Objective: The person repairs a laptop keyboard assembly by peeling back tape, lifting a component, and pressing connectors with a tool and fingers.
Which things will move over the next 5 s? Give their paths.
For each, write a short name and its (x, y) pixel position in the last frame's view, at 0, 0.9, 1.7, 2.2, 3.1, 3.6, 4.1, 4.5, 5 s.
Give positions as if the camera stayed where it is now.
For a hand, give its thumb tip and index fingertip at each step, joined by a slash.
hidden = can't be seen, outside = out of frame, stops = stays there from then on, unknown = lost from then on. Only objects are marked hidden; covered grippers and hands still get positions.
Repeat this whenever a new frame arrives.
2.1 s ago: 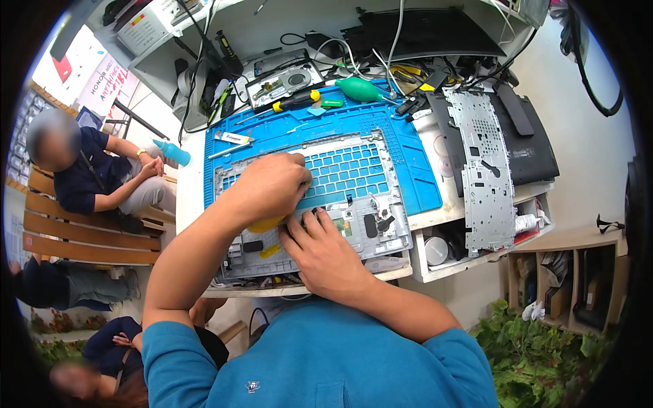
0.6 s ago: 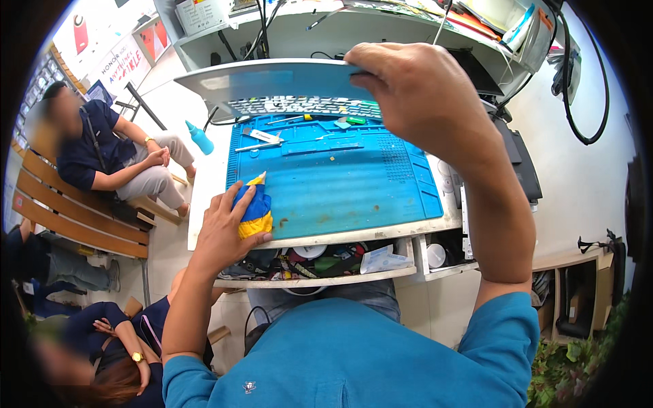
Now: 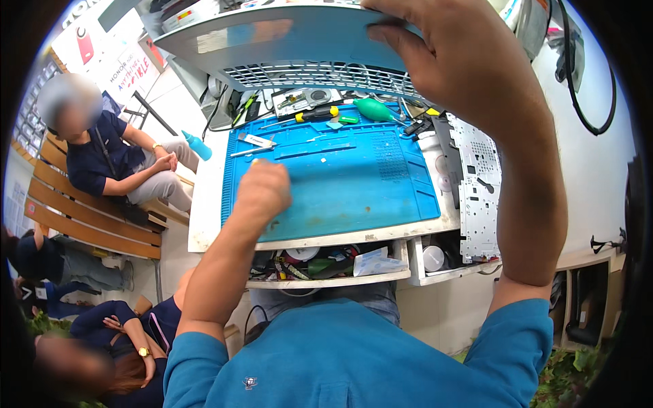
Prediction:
silver laptop keyboard frame: (311, 53) (350, 50) (349, 49) (393, 29) (401, 42) (375, 43) (416, 84) (430, 50) (431, 54)
blue and yellow cloth: (298, 187) (381, 150) (293, 162) (317, 118) (299, 126) stops
green rubber air blower: (373, 109) (373, 109) (373, 109) (373, 109) (284, 175) (258, 157) (308, 180) (403, 269) (408, 248)
left hand: (279, 187)/(275, 181) (366, 173)/(369, 159) (290, 185)/(295, 163) (313, 130)/(320, 110) (302, 185)/(297, 156) (237, 130)/(245, 140) (282, 144)/(280, 160) (408, 262)/(396, 260) (414, 250)/(402, 243)
right hand: (391, 35)/(381, 28) (431, 32)/(407, 17) (442, 41)/(435, 30) (490, 26)/(477, 11) (486, 40)/(482, 29) (461, 32)/(459, 23) (480, 53)/(468, 42) (505, 50)/(494, 40) (503, 67)/(499, 65)

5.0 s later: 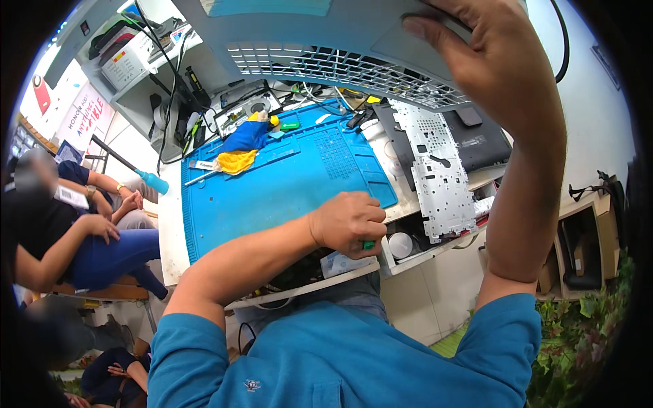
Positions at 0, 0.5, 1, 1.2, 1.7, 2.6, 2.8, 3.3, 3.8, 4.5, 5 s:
silver laptop keyboard frame: (335, 43) (320, 41) (303, 61) (306, 67) (294, 66) (339, 62) (312, 63) (333, 59) (304, 71) (303, 79) (258, 159)
green rubber air blower: (366, 242) (320, 262) (240, 302) (160, 290) (138, 268) (235, 184) (273, 143) (179, 168) (174, 193) (256, 162) (154, 228)
left hand: (378, 241)/(363, 238) (344, 251)/(325, 253) (277, 292)/(262, 294) (198, 277)/(194, 280) (148, 247)/(156, 256) (246, 188)/(243, 185) (277, 147)/(275, 141) (183, 143)/(191, 148) (148, 172)/(162, 179) (224, 122)/(234, 142) (137, 183)/(166, 192)
right hand: (418, 33)/(412, 33) (397, 23)/(391, 5) (372, 28)/(357, 6) (368, 35)/(355, 11) (350, 36)/(332, 10) (418, 58)/(406, 34) (403, 59)/(390, 35) (417, 56)/(410, 35) (399, 60)/(386, 32) (399, 70)/(381, 40) (311, 167)/(291, 156)

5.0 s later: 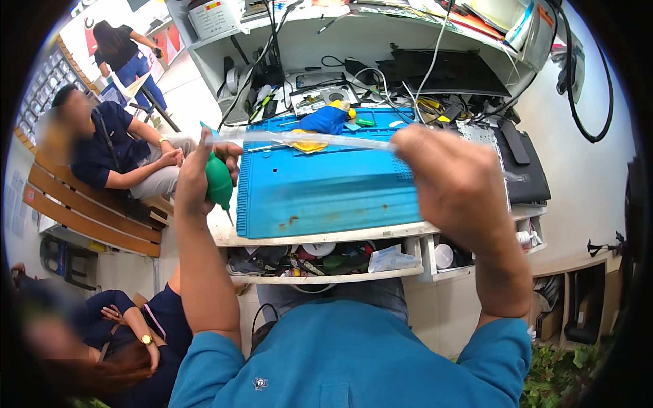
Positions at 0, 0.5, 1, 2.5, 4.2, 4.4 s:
silver laptop keyboard frame: (342, 143) (329, 204) (331, 212) stops
green rubber air blower: (218, 181) (217, 229) (234, 216) (257, 156) stops
left hand: (207, 131)/(233, 150) (239, 214)/(242, 209) (252, 226)/(247, 219) (242, 148)/(232, 148) (251, 186)/(251, 178) (256, 186)/(255, 180)
right hand: (417, 159)/(407, 145) (350, 253)/(342, 233) (354, 266)/(342, 247) (357, 140)/(355, 136) (278, 172)/(267, 169) (290, 178)/(274, 176)

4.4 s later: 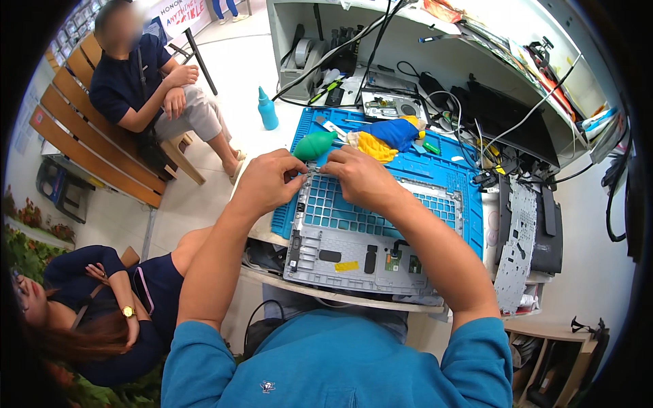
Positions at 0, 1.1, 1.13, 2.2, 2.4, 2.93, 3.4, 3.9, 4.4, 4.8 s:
left hand: (303, 178)/(304, 171) (294, 172)/(291, 164) (294, 171)/(291, 165) (295, 169)/(291, 166) (294, 169)/(291, 165) (306, 181)/(305, 175) stops
right hand: (340, 180)/(324, 172) (324, 181)/(317, 175) (321, 181)/(316, 174) (313, 179)/(317, 177) (317, 180)/(316, 177) (329, 183)/(319, 177) (338, 181)/(327, 175) (333, 195)/(314, 178) stops

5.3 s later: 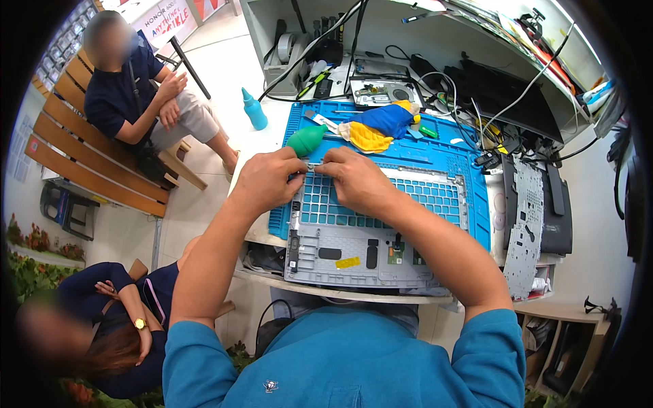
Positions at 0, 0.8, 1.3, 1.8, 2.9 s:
left hand: (300, 177)/(301, 171) (299, 175)/(301, 168) (286, 181)/(293, 170) (291, 188)/(301, 176) (284, 180)/(296, 174)
right hand: (336, 178)/(316, 170) (334, 181)/(318, 172) (317, 174)/(313, 169) (326, 188)/(313, 179) (327, 193)/(308, 175)

